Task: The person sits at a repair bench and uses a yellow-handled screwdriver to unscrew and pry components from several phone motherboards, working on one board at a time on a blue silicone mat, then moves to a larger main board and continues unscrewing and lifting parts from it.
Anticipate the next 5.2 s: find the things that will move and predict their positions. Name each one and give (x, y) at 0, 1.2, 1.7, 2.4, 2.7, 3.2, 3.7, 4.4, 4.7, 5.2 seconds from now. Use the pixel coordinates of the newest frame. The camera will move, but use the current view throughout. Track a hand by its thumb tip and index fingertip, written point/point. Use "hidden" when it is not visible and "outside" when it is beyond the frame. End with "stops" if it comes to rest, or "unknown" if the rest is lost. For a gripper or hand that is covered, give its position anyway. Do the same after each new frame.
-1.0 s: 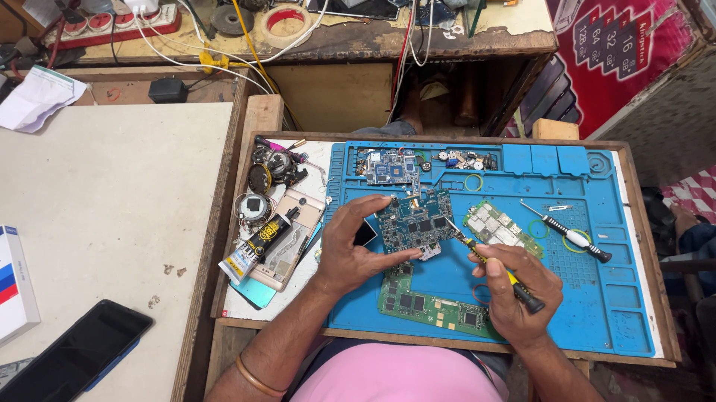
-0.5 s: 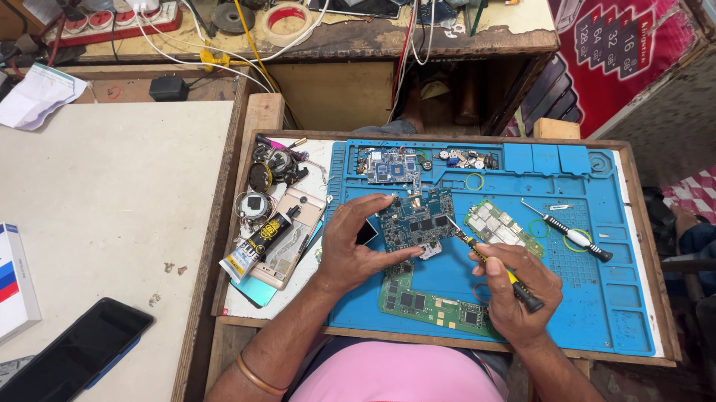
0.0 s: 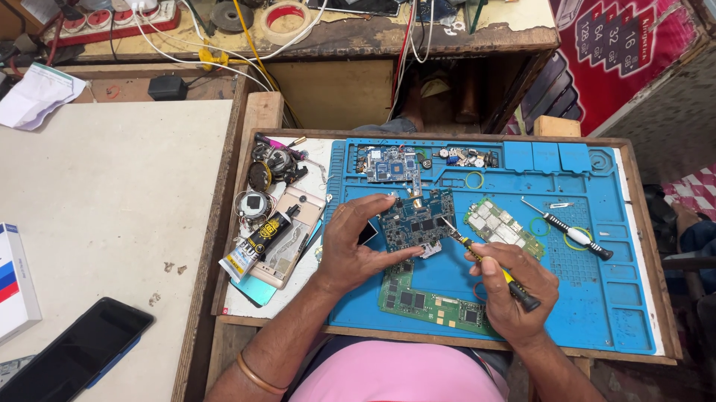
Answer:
left hand: (417, 256)/(394, 203) (412, 250)/(384, 196) (411, 249)/(385, 198) (410, 250)/(382, 197) (410, 251)/(381, 196) (410, 253)/(382, 196) (413, 258)/(390, 204) (414, 254)/(391, 206) stops

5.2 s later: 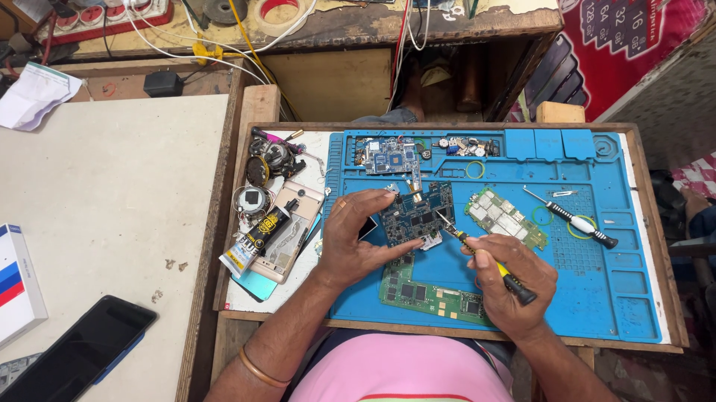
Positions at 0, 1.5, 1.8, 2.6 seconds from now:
left hand: (416, 248)/(393, 199) (414, 246)/(388, 195) (410, 240)/(379, 190) (409, 241)/(380, 191)

